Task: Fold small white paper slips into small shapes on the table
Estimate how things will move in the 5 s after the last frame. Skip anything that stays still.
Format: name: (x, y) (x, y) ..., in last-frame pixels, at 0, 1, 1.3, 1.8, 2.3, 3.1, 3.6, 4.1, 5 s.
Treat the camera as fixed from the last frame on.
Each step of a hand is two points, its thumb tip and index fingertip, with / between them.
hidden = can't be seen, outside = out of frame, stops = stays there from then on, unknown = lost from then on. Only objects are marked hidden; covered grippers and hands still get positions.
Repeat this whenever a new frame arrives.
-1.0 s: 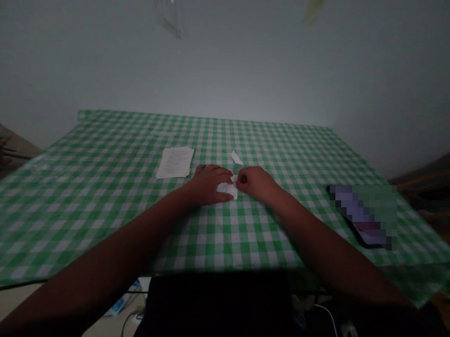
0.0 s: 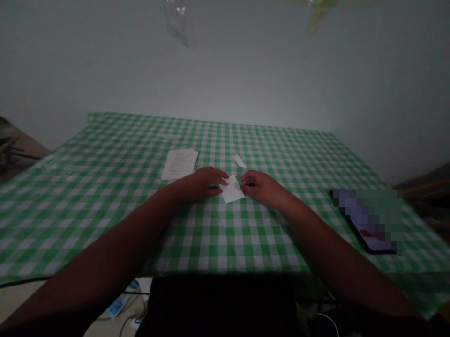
small white printed paper slip: (231, 189) (242, 188) (241, 191) (239, 189) (237, 187) (234, 189) (234, 189) (232, 186) (232, 185)
left hand: (220, 192)/(229, 187) (229, 202)/(240, 203) (228, 199)/(237, 198) (227, 200)/(236, 196) (226, 200)/(235, 193) (229, 196)/(234, 187) (228, 192)/(233, 189) stops
right hand: (242, 188)/(241, 185) (246, 176)/(245, 176) (243, 180)/(240, 181) (240, 180)/(235, 181) (243, 184)/(238, 187) (241, 194)/(236, 196) (240, 192)/(235, 192) stops

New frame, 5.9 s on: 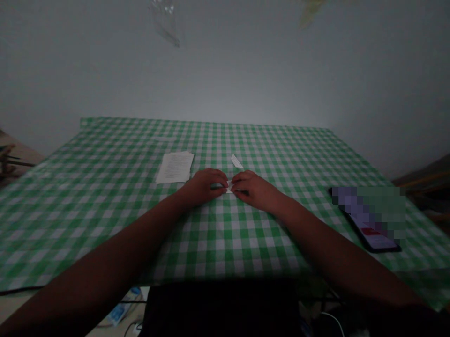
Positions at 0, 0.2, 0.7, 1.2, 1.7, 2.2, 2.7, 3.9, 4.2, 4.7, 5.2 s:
right hand: (234, 193)/(231, 195) (235, 193)/(231, 196) (235, 193)/(232, 196) (234, 192)/(231, 195) (234, 193)/(232, 196) (234, 193)/(231, 196) (234, 194)/(232, 197) (234, 197)/(224, 189) (235, 196)/(225, 184) (248, 188)/(243, 181) (248, 185)/(237, 185)

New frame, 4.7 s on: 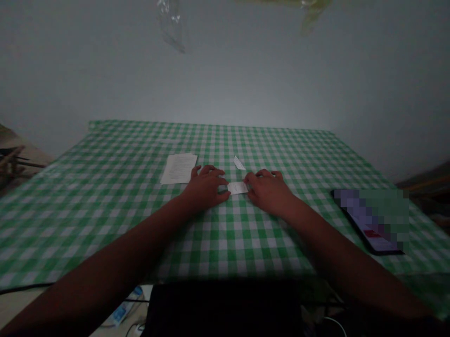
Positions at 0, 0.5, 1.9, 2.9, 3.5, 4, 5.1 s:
small white printed paper slip: (237, 188) (237, 188) (230, 197) stops
left hand: (229, 194)/(228, 186) (231, 190)/(228, 185) (233, 207)/(236, 196) (230, 207)/(233, 195) stops
right hand: (250, 190)/(245, 183) (250, 186)/(240, 186) (239, 194)/(239, 195) (238, 200)/(239, 201) (236, 199)/(238, 201) (238, 198)/(240, 201) (236, 208)/(235, 210)

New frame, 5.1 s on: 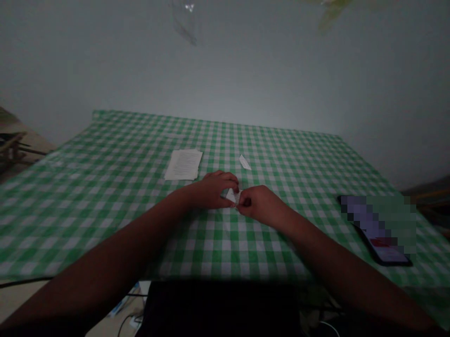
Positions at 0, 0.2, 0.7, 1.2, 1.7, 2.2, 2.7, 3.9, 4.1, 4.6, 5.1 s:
right hand: (239, 208)/(238, 210) (240, 208)/(238, 210) (240, 208)/(238, 210) (237, 208)/(238, 210) (242, 207)/(242, 208) (242, 201)/(242, 201) (243, 199)/(244, 200) (243, 198)/(243, 199) (243, 197)/(244, 197) (243, 198)/(243, 200) (240, 208)/(240, 209)

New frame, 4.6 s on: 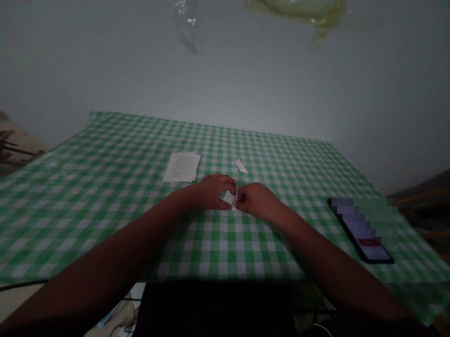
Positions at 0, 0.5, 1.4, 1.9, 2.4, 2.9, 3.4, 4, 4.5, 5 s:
left hand: (228, 209)/(235, 197) (227, 208)/(233, 197) (228, 208)/(235, 196) (228, 208)/(232, 197) (228, 208)/(234, 196) (234, 195)/(235, 192) (211, 147)/(209, 150) (315, 186)/(300, 192) (317, 284)/(305, 268) (256, 190)/(251, 194)
right hand: (240, 200)/(240, 202) (237, 209)/(237, 211) (242, 192)/(242, 193) (236, 210)/(236, 211) (240, 199)/(241, 200) (241, 193)/(242, 194) (240, 193)/(237, 193) unknown

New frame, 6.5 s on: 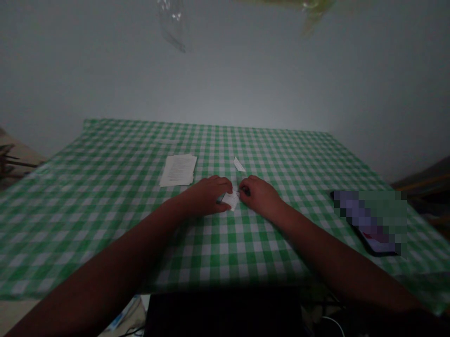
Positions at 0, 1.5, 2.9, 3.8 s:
small white printed paper slip: (231, 199) (230, 191) (232, 191) (229, 186)
left hand: (229, 208)/(233, 195) (227, 188)/(228, 190) (230, 200)/(231, 195) (229, 193)/(226, 189)

